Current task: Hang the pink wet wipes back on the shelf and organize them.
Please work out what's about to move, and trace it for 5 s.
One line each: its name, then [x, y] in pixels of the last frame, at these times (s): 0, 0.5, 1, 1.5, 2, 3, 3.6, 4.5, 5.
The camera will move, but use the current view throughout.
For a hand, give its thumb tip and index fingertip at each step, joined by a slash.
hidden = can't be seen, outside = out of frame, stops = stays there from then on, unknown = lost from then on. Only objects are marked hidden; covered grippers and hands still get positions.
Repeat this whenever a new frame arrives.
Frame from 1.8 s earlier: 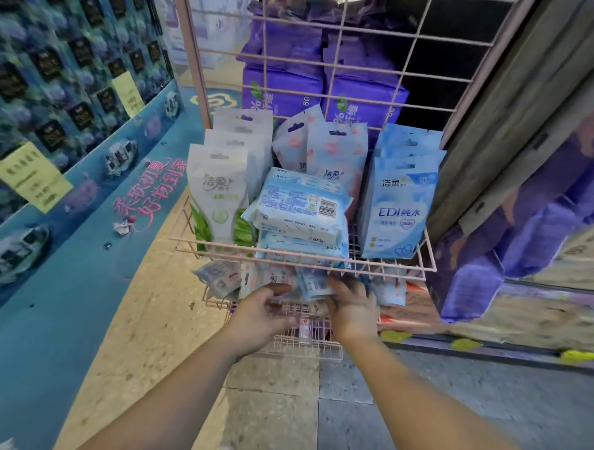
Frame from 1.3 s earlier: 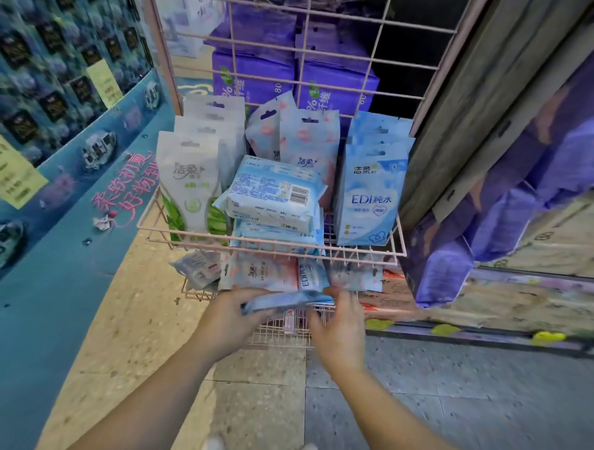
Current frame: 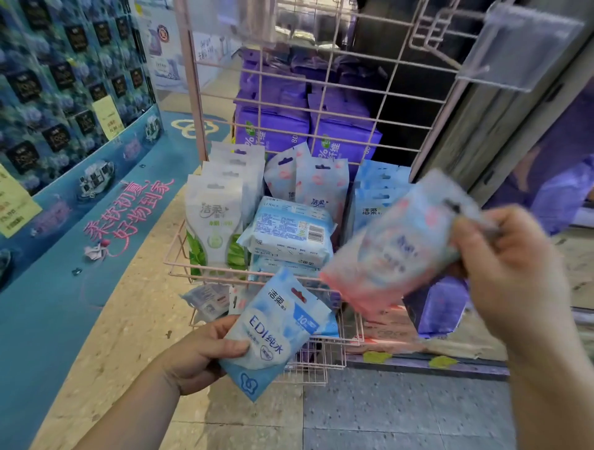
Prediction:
blue EDI hanging wipes pack: [274, 332] [249, 263] [245, 202] [255, 216] [208, 233] [220, 216] [227, 184] [278, 198] [382, 234]
pink wet wipes pack: [401, 246] [331, 174] [314, 187] [315, 190] [315, 190] [315, 190] hidden hidden hidden
pink wet wipes pack: [273, 306] [273, 306] [273, 306] [273, 306] [258, 308] [281, 325] [330, 157] [318, 180] [318, 180]
light blue soft wipes pack: [289, 232] [289, 232] [289, 232] [289, 232] [289, 232] [289, 232] [289, 232] [307, 243] [316, 248]
left hand: [249, 361]/[267, 335] [241, 296]/[249, 266] [242, 220]/[239, 203] [249, 243]/[245, 220] [206, 265]/[217, 240] [215, 246]/[220, 222] [226, 217]/[227, 190] [269, 231]/[266, 202] [306, 279]/[300, 237]
right hand: [457, 217]/[459, 229] [369, 156]/[369, 156] [322, 183]/[332, 163] [325, 319]/[330, 310] [278, 323]/[288, 292] [304, 330]/[305, 318] [328, 196]/[339, 179] [288, 241]/[308, 203] [390, 249]/[395, 239]

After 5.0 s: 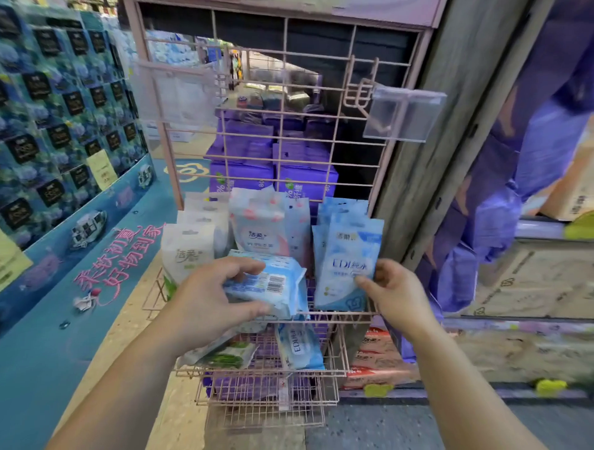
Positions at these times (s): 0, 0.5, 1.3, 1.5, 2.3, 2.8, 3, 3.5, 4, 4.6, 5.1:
blue EDI hanging wipes pack: [348, 263] [345, 273] [382, 249] [340, 265] [344, 256] [343, 253] [341, 255] [341, 273] stops
pink wet wipes pack: [260, 225] [260, 225] [260, 225] [260, 225] [260, 225] [260, 225] [260, 225] [260, 225] [260, 225] [271, 250] [258, 235]
light blue soft wipes pack: [266, 283] [268, 284] [275, 280] [274, 281] [276, 280] [275, 279] [275, 281] [275, 280] [290, 288] [314, 355] [304, 335]
left hand: [271, 311]/[265, 272] [264, 309]/[265, 273] [283, 304]/[278, 269] [277, 304]/[277, 267] [274, 305]/[275, 272] [274, 307]/[275, 272] [274, 310]/[274, 271] [253, 299]/[253, 255] [247, 260]/[255, 230] [262, 255]/[253, 216] [239, 232]/[223, 195]
right hand: [357, 276]/[360, 266] [350, 281]/[362, 268] [397, 259]/[400, 266] [357, 268]/[362, 273] [321, 242]/[360, 211] [319, 242]/[359, 212] [307, 246]/[362, 212] [317, 275]/[318, 267] [277, 321]/[295, 280] [316, 348]/[317, 365] [270, 348]/[274, 362]

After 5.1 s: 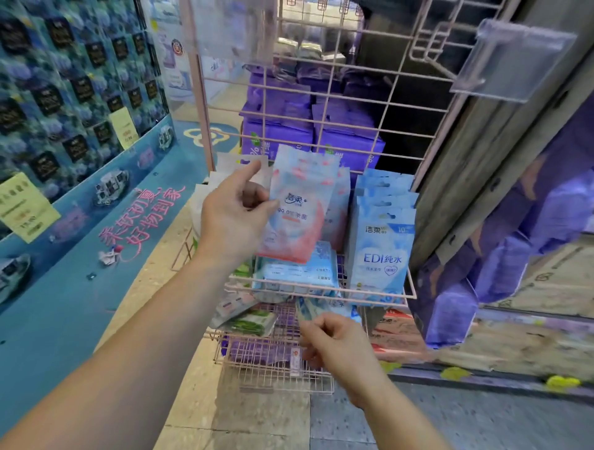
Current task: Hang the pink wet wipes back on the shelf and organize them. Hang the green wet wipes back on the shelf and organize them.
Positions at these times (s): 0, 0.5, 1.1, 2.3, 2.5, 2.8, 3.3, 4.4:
pink wet wipes pack: [297, 204] [277, 189] [268, 188] [305, 231] [305, 232] [306, 232] [304, 232] [310, 235]
light blue soft wipes pack: [329, 311] [317, 322] [317, 322] [317, 322] [317, 322] [317, 322] hidden hidden
light blue soft wipes pack: [297, 271] [285, 267] [279, 261] [351, 323] [347, 318] [340, 314] [320, 313] [328, 319]
left hand: [274, 199]/[259, 158] [252, 193]/[254, 177] [249, 192]/[248, 174] [284, 228]/[286, 208] [283, 228]/[285, 207] [283, 227]/[285, 206] [284, 227]/[285, 205] [287, 232]/[290, 219]
right hand: [299, 322]/[303, 336] [283, 256]/[325, 243] [286, 247]/[327, 211] [350, 324]/[351, 320] [346, 310]/[345, 313] [337, 302]/[340, 304] [328, 300]/[328, 304] [323, 255]/[346, 224]

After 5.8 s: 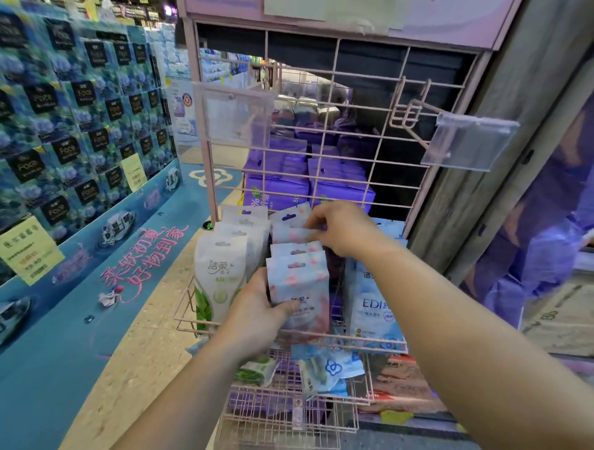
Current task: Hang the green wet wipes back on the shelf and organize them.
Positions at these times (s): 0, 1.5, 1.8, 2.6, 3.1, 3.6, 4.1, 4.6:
pink wet wipes pack: [300, 295] [313, 282] [311, 274] [315, 280] stops
green and white wipes pack: [219, 278] [219, 278] [219, 278] [219, 278] [223, 281] [234, 268] [228, 275] [225, 277]
pink wet wipes pack: [291, 225] [312, 219] [320, 214] stops
left hand: [296, 301]/[289, 270] [307, 283]/[295, 262] [306, 275]/[295, 259] [309, 290]/[284, 253] [220, 296]/[213, 276] [231, 286]/[217, 246] [228, 289]/[224, 254] [191, 286]/[185, 262]
right hand: [305, 237]/[306, 227] [313, 227]/[316, 219] [312, 251]/[313, 215] [321, 265]/[342, 209] [244, 298]/[252, 275] [245, 280]/[270, 243] [232, 283]/[253, 241] [228, 340]/[224, 346]

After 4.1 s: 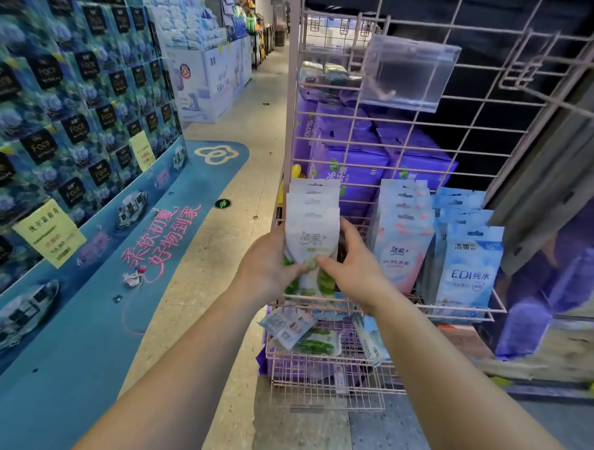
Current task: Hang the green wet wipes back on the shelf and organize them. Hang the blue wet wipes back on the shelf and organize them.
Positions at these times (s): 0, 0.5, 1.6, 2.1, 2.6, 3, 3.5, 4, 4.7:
pink wet wipes pack: [287, 326] [287, 326] [423, 262] [400, 266] stops
green and white wipes pack: [316, 341] [316, 341] [316, 341] [316, 341] [316, 341] [310, 335] [327, 363] [337, 285] [351, 226]
left hand: [313, 264]/[303, 229] [285, 262]/[266, 239] [379, 289]/[385, 270] [389, 274]/[369, 257] [340, 303]/[339, 290] [301, 341]/[299, 324] [312, 384]/[308, 375] [314, 302]/[308, 278] [326, 226]/[328, 238]
right hand: [316, 258]/[331, 215] [335, 313]/[333, 319] [405, 294]/[419, 297] [422, 263]/[419, 270] [368, 345]/[374, 353] [323, 340]/[322, 334] [344, 372]/[348, 346] [396, 268]/[393, 257] [347, 258]/[351, 238]

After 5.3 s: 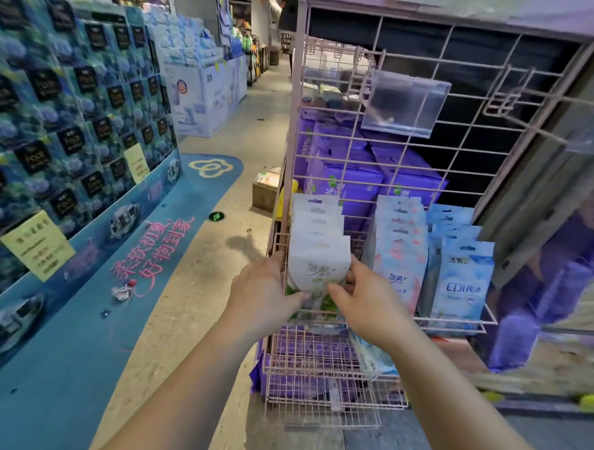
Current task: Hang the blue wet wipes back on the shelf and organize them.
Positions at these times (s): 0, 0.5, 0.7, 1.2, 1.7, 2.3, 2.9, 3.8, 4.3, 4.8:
light blue soft wipes pack: [374, 355] [374, 355] [374, 355] [374, 355] [378, 346] [371, 347] [386, 363] [392, 369] [379, 360] [335, 348]
light blue soft wipes pack: hidden hidden hidden [359, 335] [332, 325] [316, 328] [310, 328] [323, 322] [316, 314] [322, 316]
left hand: [310, 289]/[297, 258] [313, 284]/[295, 275] [301, 279]/[289, 280] [332, 342]/[330, 341] [331, 334]/[323, 330] [310, 321]/[304, 327] [305, 317]/[296, 309] [312, 330]/[305, 316] [306, 325]/[299, 318] [325, 352]/[307, 331]
right hand: [326, 280]/[331, 254] [330, 274]/[330, 266] [331, 274]/[332, 262] [381, 412]/[374, 410] [376, 342]/[386, 333] [366, 371]/[377, 337] [393, 387]/[397, 360] [400, 379]/[397, 366] [397, 363]/[385, 359] [334, 360]/[329, 363]

